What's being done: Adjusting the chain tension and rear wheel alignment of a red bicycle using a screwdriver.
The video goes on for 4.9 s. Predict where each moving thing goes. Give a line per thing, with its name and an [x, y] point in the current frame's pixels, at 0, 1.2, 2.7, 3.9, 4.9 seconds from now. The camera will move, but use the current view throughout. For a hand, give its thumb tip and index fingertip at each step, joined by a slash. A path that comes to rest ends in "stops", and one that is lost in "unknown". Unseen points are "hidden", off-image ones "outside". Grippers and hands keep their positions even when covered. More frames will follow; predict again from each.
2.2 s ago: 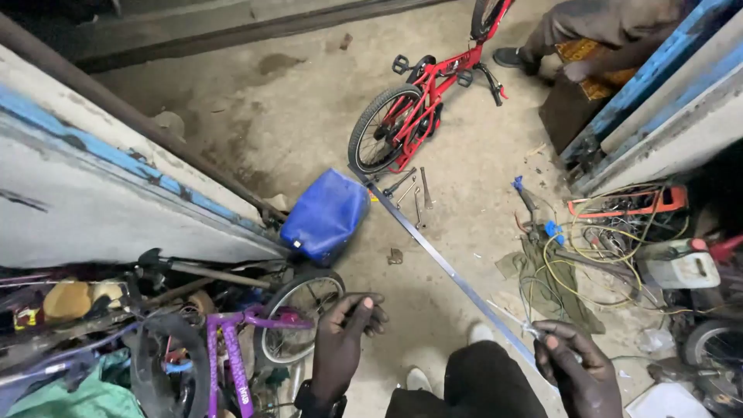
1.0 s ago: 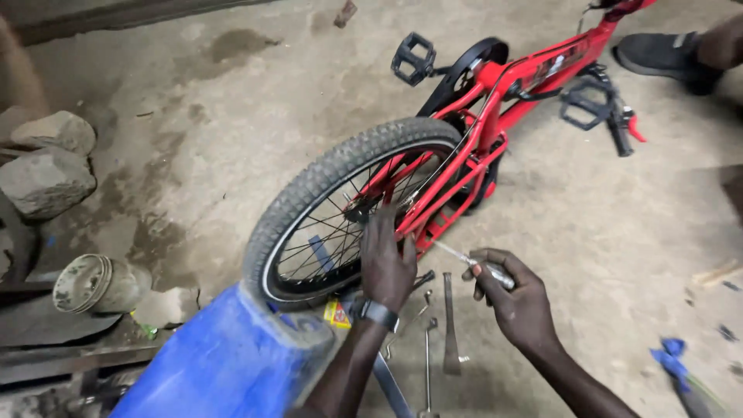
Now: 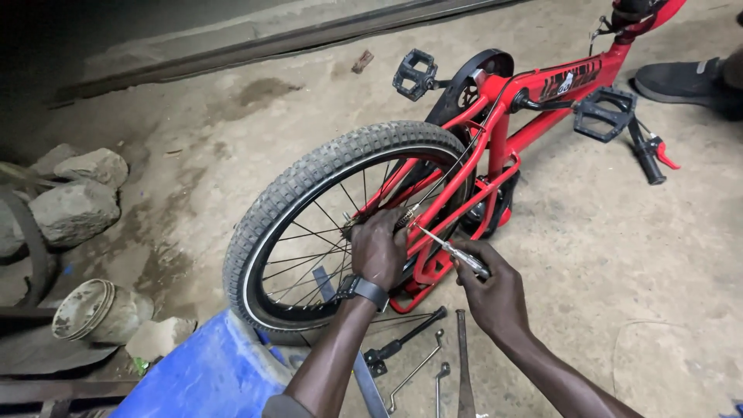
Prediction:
right hand: [457, 263]/[452, 243] [458, 255]/[448, 249] [440, 257]/[450, 240] [451, 249]/[445, 244] [436, 252]/[444, 249]

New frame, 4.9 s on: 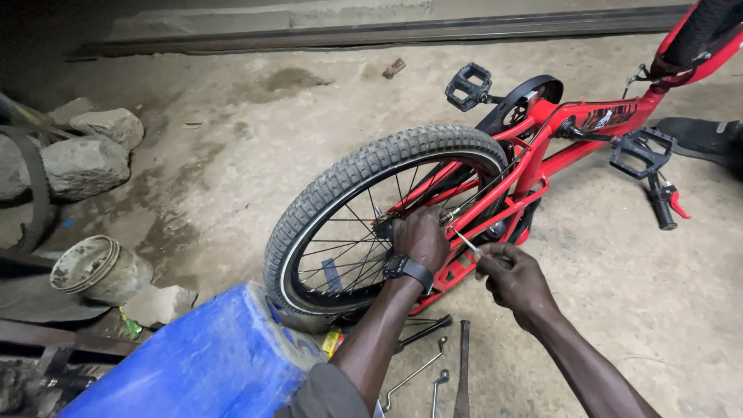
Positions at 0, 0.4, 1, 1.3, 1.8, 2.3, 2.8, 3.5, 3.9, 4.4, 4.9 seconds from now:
right hand: [472, 255]/[477, 254] [477, 260]/[485, 248] [476, 260]/[484, 248] [486, 254]/[477, 259] [477, 256]/[477, 254] [475, 261]/[484, 252] [478, 259]/[480, 251] [484, 258]/[485, 246] [488, 251]/[480, 251] [483, 257]/[479, 249] [483, 266]/[483, 259]

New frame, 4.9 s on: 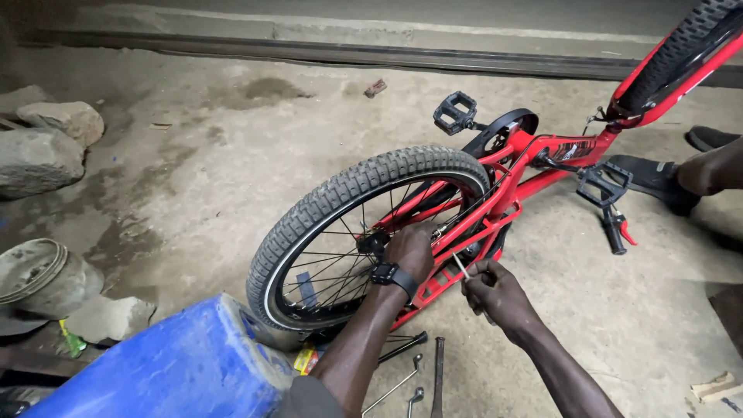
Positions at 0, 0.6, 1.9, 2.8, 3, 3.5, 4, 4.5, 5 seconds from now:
small screwdriver with clear handle: [467, 276] [466, 255] [471, 254] [467, 252] [467, 252] [469, 250] [467, 254] [473, 255] [467, 262]
left hand: [425, 243]/[439, 229] [430, 248]/[437, 231] [420, 242]/[445, 224] [435, 244]/[458, 225] [445, 262]/[446, 226] [429, 246]/[448, 225] [432, 244]/[440, 234] stops
right hand: [466, 281]/[466, 275] [442, 243]/[440, 245] [445, 244]/[446, 246] [444, 253]/[442, 249] [435, 251]/[439, 250] [446, 248]/[436, 253] [437, 253]/[442, 249] [443, 251]/[446, 246] [444, 249]/[442, 250]

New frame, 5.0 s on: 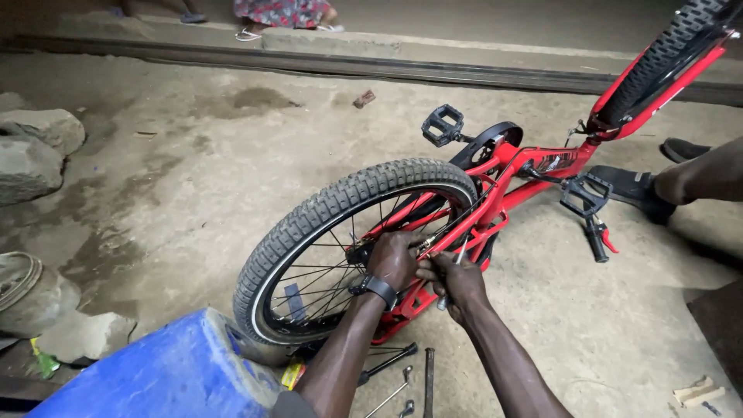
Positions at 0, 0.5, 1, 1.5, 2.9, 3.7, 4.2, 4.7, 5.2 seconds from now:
left hand: [416, 250]/[426, 242] [416, 250]/[428, 242] [416, 255]/[437, 238] [416, 254]/[452, 223] [423, 252]/[455, 225] [416, 252]/[425, 247] stops

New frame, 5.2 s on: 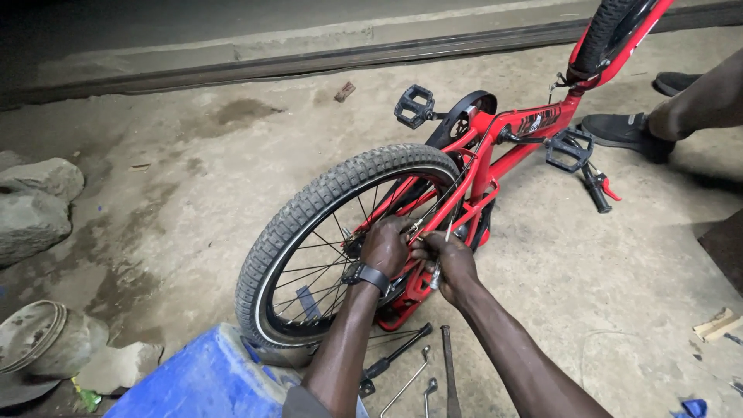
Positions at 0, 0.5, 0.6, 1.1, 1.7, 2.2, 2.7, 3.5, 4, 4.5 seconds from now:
small screwdriver with clear handle: [442, 250] [444, 246] [443, 247] [443, 248] [445, 251] [444, 247] [446, 250] [426, 248] [457, 262] [440, 263]
right hand: [425, 237]/[422, 236] [423, 245]/[421, 237] [423, 246]/[421, 237] [421, 244]/[419, 238] [425, 241]/[423, 240] [424, 242]/[424, 239] [423, 249]/[430, 240] [403, 244]/[409, 241] [439, 252]/[432, 248] [426, 247]/[429, 246]

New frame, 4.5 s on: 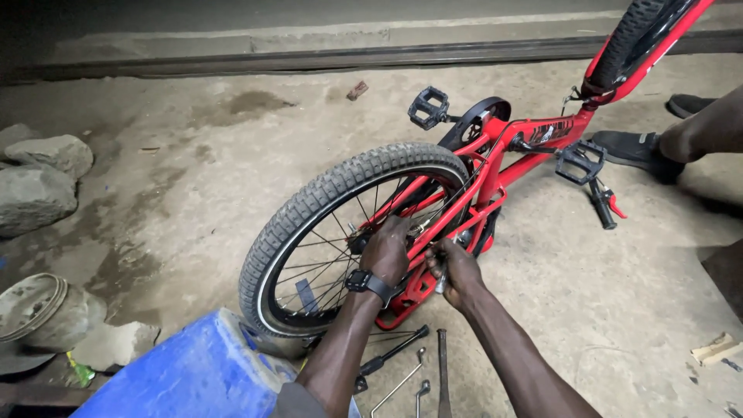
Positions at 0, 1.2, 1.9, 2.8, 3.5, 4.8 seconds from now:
small screwdriver with clear handle: [445, 265] [427, 284] [454, 263] [458, 251] [458, 250] [463, 243]
left hand: [406, 244]/[417, 227] [378, 273]/[373, 260] [393, 261]/[389, 255] [389, 253]/[386, 253] [384, 260]/[393, 252] [401, 258]/[396, 245]
right hand: [432, 248]/[435, 247] [408, 276]/[403, 272] [437, 253]/[430, 245] [442, 234]/[436, 227] [441, 235]/[437, 226] [440, 224]/[438, 226]

